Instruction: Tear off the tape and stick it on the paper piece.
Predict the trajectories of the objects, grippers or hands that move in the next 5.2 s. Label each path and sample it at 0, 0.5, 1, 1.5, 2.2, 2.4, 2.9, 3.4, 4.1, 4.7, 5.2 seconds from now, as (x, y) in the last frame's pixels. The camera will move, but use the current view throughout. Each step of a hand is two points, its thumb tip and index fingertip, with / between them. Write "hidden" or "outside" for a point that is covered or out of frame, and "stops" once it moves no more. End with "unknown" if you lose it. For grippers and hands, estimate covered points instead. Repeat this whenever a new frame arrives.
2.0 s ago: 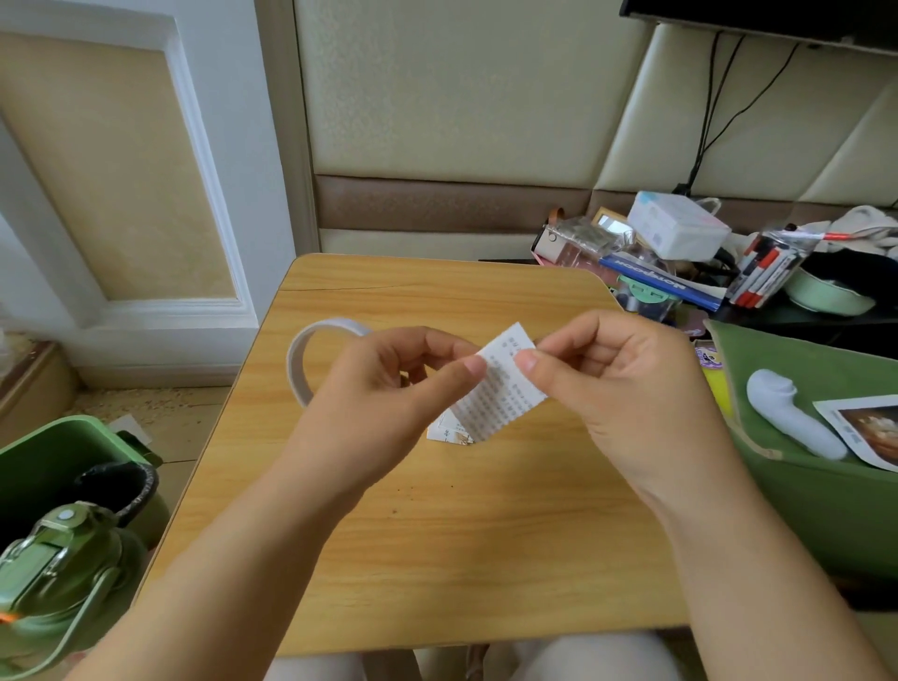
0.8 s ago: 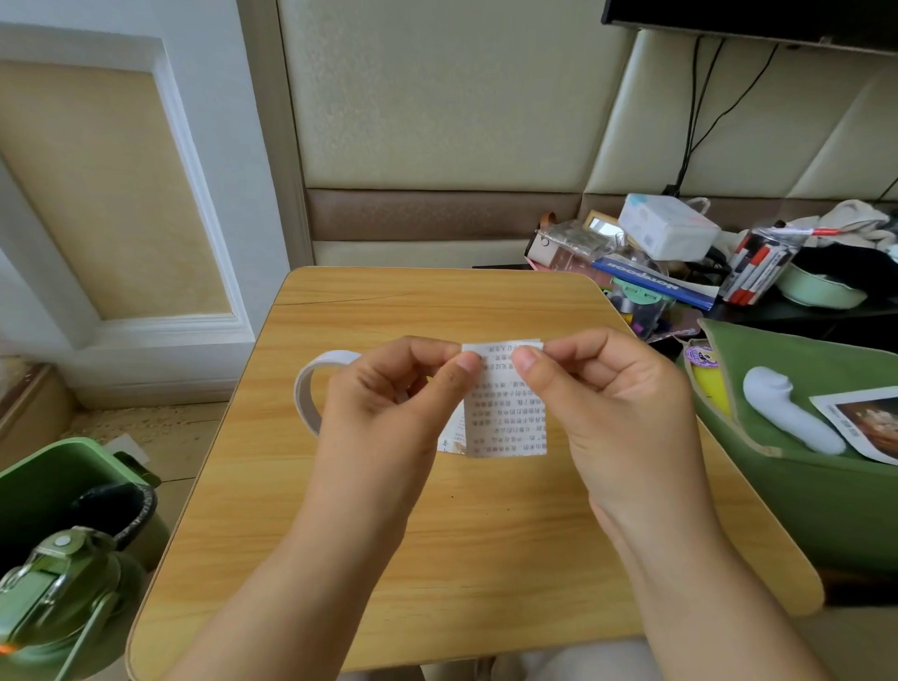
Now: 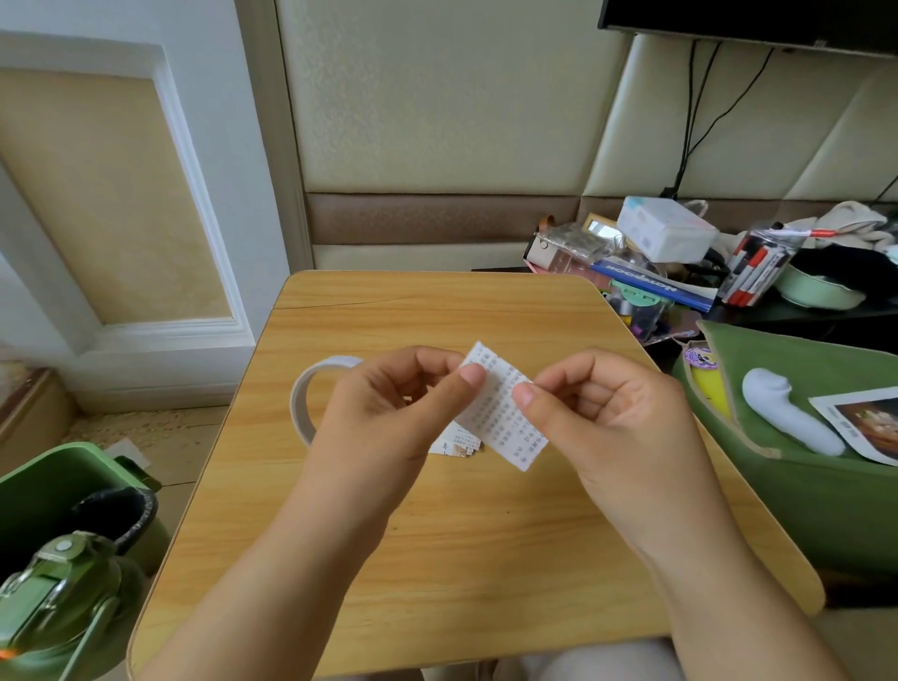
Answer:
printed paper piece: (500, 406) (502, 394) (500, 391) (494, 388) (488, 395) (481, 407) (466, 423) (465, 503) stops
white tape roll: (337, 403) (340, 412) (340, 417) (336, 425) (314, 420) (306, 434) (295, 444) (328, 482) stops
left hand: (493, 371)/(495, 384) (469, 359)/(476, 362) (465, 356)/(469, 370) (461, 358)/(475, 384) (461, 387)/(467, 412) (455, 394)/(455, 425) (439, 408)/(436, 434) (422, 528)/(438, 520) stops
right hand: (503, 391)/(521, 389) (539, 390)/(549, 390) (526, 385)/(555, 400) (529, 377)/(571, 362) (489, 385)/(485, 395) (489, 394)/(485, 417) (471, 408)/(470, 429) (467, 494)/(488, 487) (448, 512)/(452, 513) (494, 505)/(501, 507) (478, 499)/(485, 500)

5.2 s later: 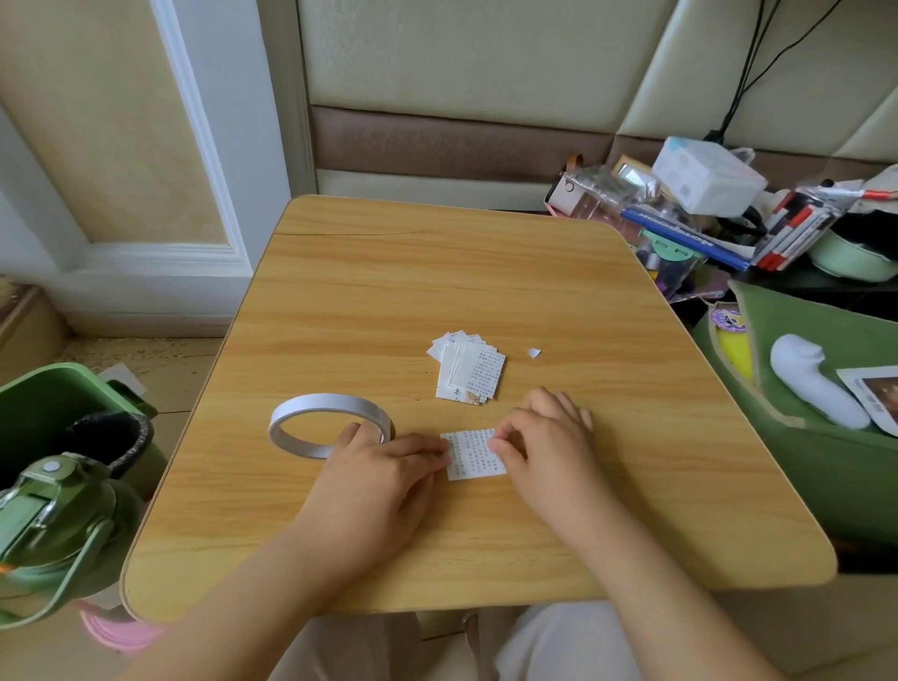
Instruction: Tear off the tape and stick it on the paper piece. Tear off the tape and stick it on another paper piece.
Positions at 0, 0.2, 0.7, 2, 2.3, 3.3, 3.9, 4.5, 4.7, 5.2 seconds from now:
printed paper piece: (476, 454) (471, 454) (478, 454) (478, 453) (469, 454) (483, 454) (404, 415) (367, 378) stops
white tape roll: (331, 427) (330, 427) (330, 429) (331, 429) (327, 431) (344, 416) (265, 397) (241, 364) (245, 382) (371, 446)
printed paper piece: (480, 374) (480, 374) (480, 374) (480, 374) (480, 374) (480, 374) (480, 374) (473, 365) (474, 365) (471, 442)
left hand: (430, 472)/(449, 465) (429, 474)/(452, 460) (431, 474)/(451, 465) (429, 472)/(452, 464) (427, 474)/(452, 464) (444, 453)/(441, 466) (372, 428)/(364, 439) (371, 383)/(380, 387) (379, 400)/(390, 404) (390, 441)/(382, 419)
right hand: (489, 448)/(498, 450) (463, 450)/(468, 454) (490, 450)/(498, 453) (489, 439)/(497, 444) (454, 451)/(459, 456) (473, 450)/(469, 417) (483, 445)/(487, 409) (479, 382)/(477, 403) (491, 393)/(489, 396) (480, 448)/(469, 417)

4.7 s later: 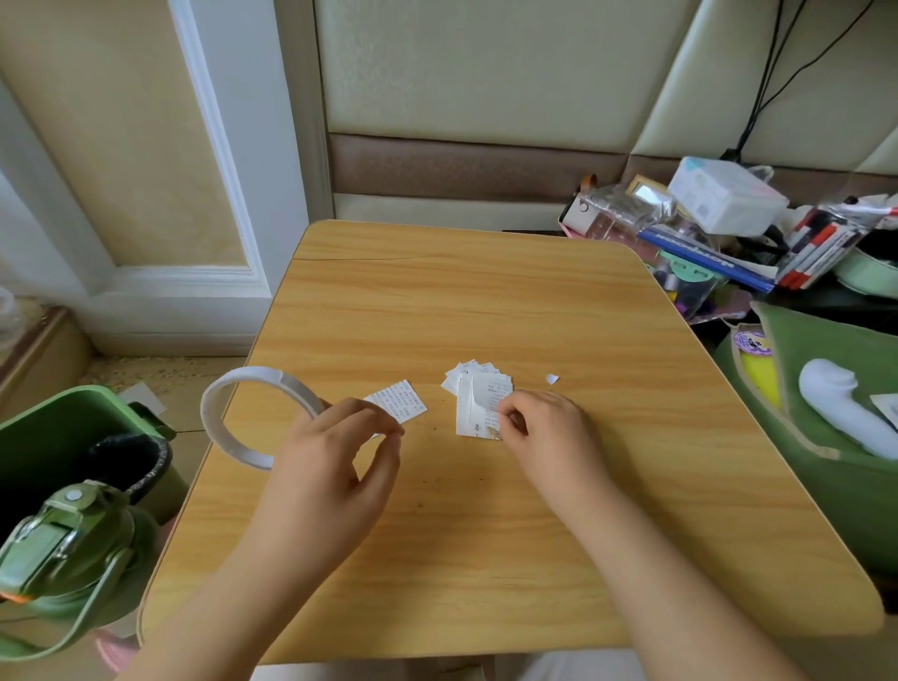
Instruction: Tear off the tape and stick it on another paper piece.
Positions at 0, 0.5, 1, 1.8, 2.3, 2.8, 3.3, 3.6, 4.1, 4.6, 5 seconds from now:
white tape roll: (264, 418) (392, 498) (471, 541) (514, 464) (498, 440) (484, 440) (464, 499) (464, 495) (469, 509) (459, 526) (459, 537)
printed paper piece: (492, 399) (492, 485) (520, 538) stops
small piece of white tape: hidden hidden hidden hidden hidden hidden (526, 480) (527, 476) (574, 448) (546, 448) (529, 447)
left hand: (396, 436)/(407, 439) (412, 495)/(402, 468) (528, 584)/(478, 365) (525, 501)/(563, 509) (557, 493)/(517, 489) (537, 477)/(495, 512) (523, 493)/(460, 522) (530, 457)/(502, 535) (518, 495)/(538, 447) (499, 512)/(546, 457) (515, 529)/(530, 468)
right hand: (508, 422)/(506, 426) (500, 488)/(488, 453) (520, 470)/(484, 436) (578, 430)/(555, 403) (555, 474)/(553, 446) (540, 447)/(531, 440) (538, 480)/(522, 476) (532, 468)/(520, 471) (669, 541)/(578, 460) (615, 562)/(544, 437) (578, 510)/(532, 430)

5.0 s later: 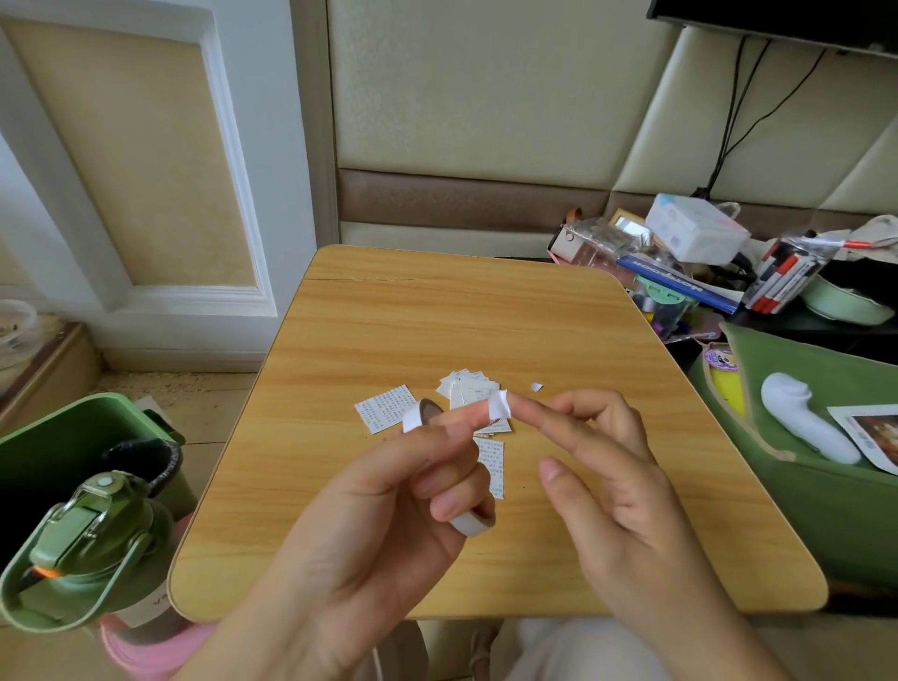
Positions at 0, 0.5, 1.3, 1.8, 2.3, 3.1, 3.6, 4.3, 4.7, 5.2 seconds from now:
white tape roll: (446, 466) (435, 454) (486, 453) (490, 460) (464, 476) (421, 427) (446, 482) (450, 495) (449, 491) (453, 499)
small piece of white tape: (500, 406) (505, 413) (499, 429) (483, 328) (520, 379) (525, 391) stops
left hand: (485, 452)/(501, 423) (457, 435)/(511, 420) (460, 455)/(512, 447) (453, 372)/(498, 332) (483, 404)/(528, 386) (510, 419)/(541, 398) (505, 421)/(540, 392) (499, 419)/(542, 398) (510, 425)/(545, 394) (507, 439)/(538, 403)
right hand: (539, 460)/(503, 394) (539, 461)/(504, 402) (506, 415)/(479, 413) (513, 454)/(477, 444) (542, 382)/(530, 381) (519, 411)/(515, 402) (521, 407)/(520, 398) (534, 406)/(521, 408) (539, 409)/(531, 417) (534, 414)/(529, 418)

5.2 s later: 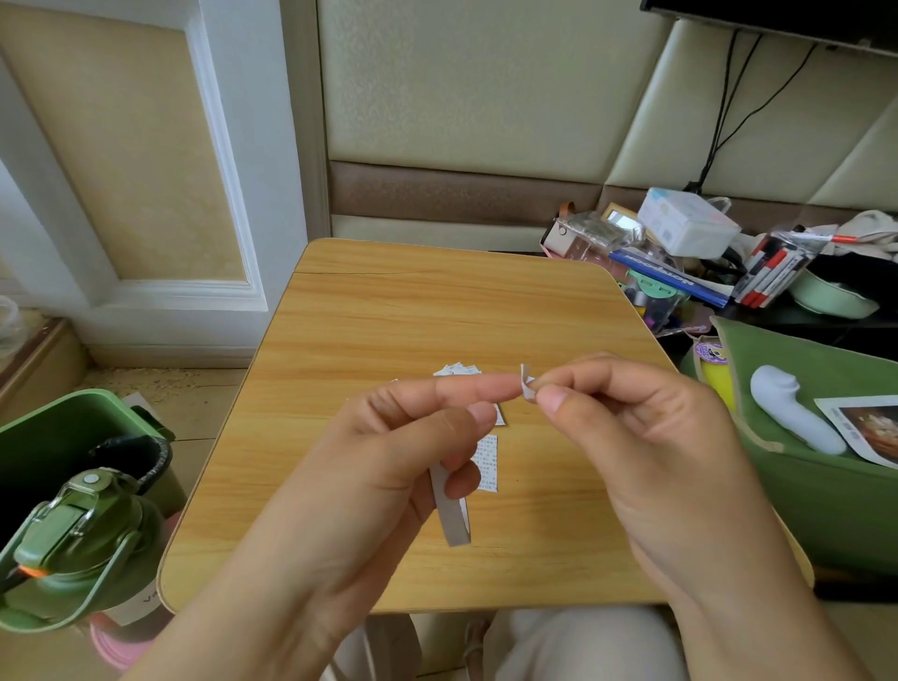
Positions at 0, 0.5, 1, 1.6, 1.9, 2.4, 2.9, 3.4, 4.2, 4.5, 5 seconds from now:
white tape roll: (448, 491) (457, 504) (461, 512) (439, 496) (442, 497) (445, 499) (449, 502) (436, 504) (454, 520) (432, 516) (395, 416)
left hand: (502, 430)/(532, 395) (518, 464)/(548, 392) (517, 453)/(550, 394) (520, 447)/(551, 389) (527, 458)/(552, 393) (520, 460)/(550, 397) (515, 456)/(552, 393) (529, 458)/(554, 390) (520, 440)/(546, 412) (515, 414)/(544, 381) (527, 406)/(562, 402)
right hand: (529, 405)/(523, 409) (535, 389)/(532, 397) (544, 388)/(536, 390) (532, 398)/(525, 401) (527, 399)/(524, 396) (533, 403)/(525, 405) (531, 393)/(530, 399) (531, 403)/(528, 406) (523, 402)/(523, 402) (524, 405)/(524, 399) (530, 402)/(518, 399)

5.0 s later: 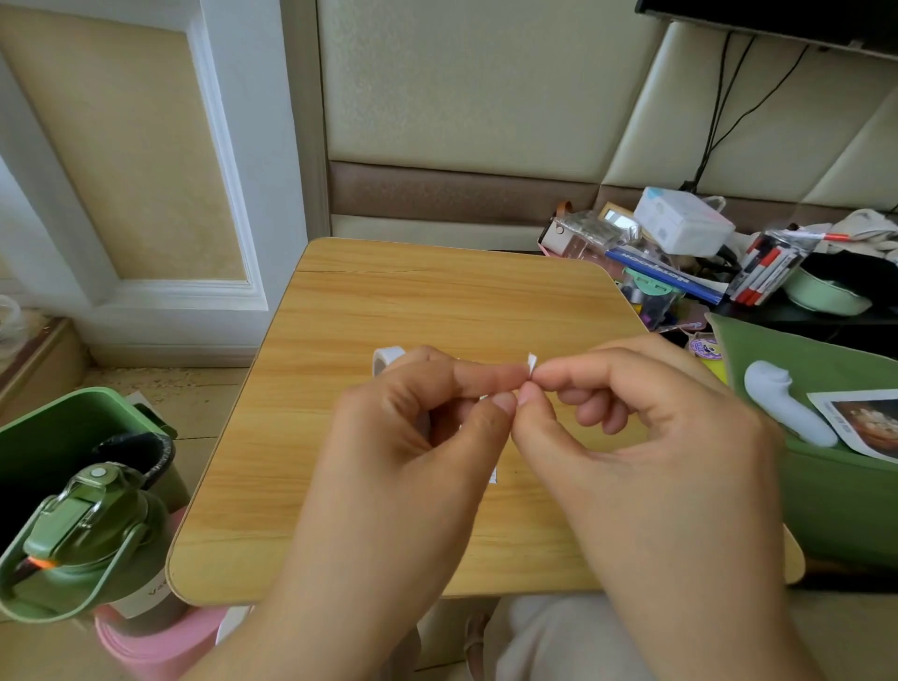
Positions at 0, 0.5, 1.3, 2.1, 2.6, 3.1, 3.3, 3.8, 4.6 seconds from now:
white tape roll: (400, 400) (422, 431) (459, 483) (449, 486) (461, 486) (472, 494) (456, 490) stops
small piece of white tape: (532, 366) (528, 360) (536, 362) (536, 364) (531, 367) (536, 364) (547, 359) stops
left hand: (525, 391)/(557, 385) (504, 371)/(543, 354) (513, 385)/(551, 364) (514, 392)/(549, 370) (521, 416)/(553, 382) (510, 404)/(555, 382) (518, 397)/(565, 368) (520, 392)/(567, 370) (514, 405)/(562, 378)
right hand: (528, 386)/(516, 384) (522, 377)/(522, 371) (526, 390)/(525, 376) (531, 382)/(529, 382) (542, 381)/(529, 387) (537, 379)/(538, 372) (543, 382)/(543, 376) (537, 389)/(540, 383) (538, 396)/(536, 389)

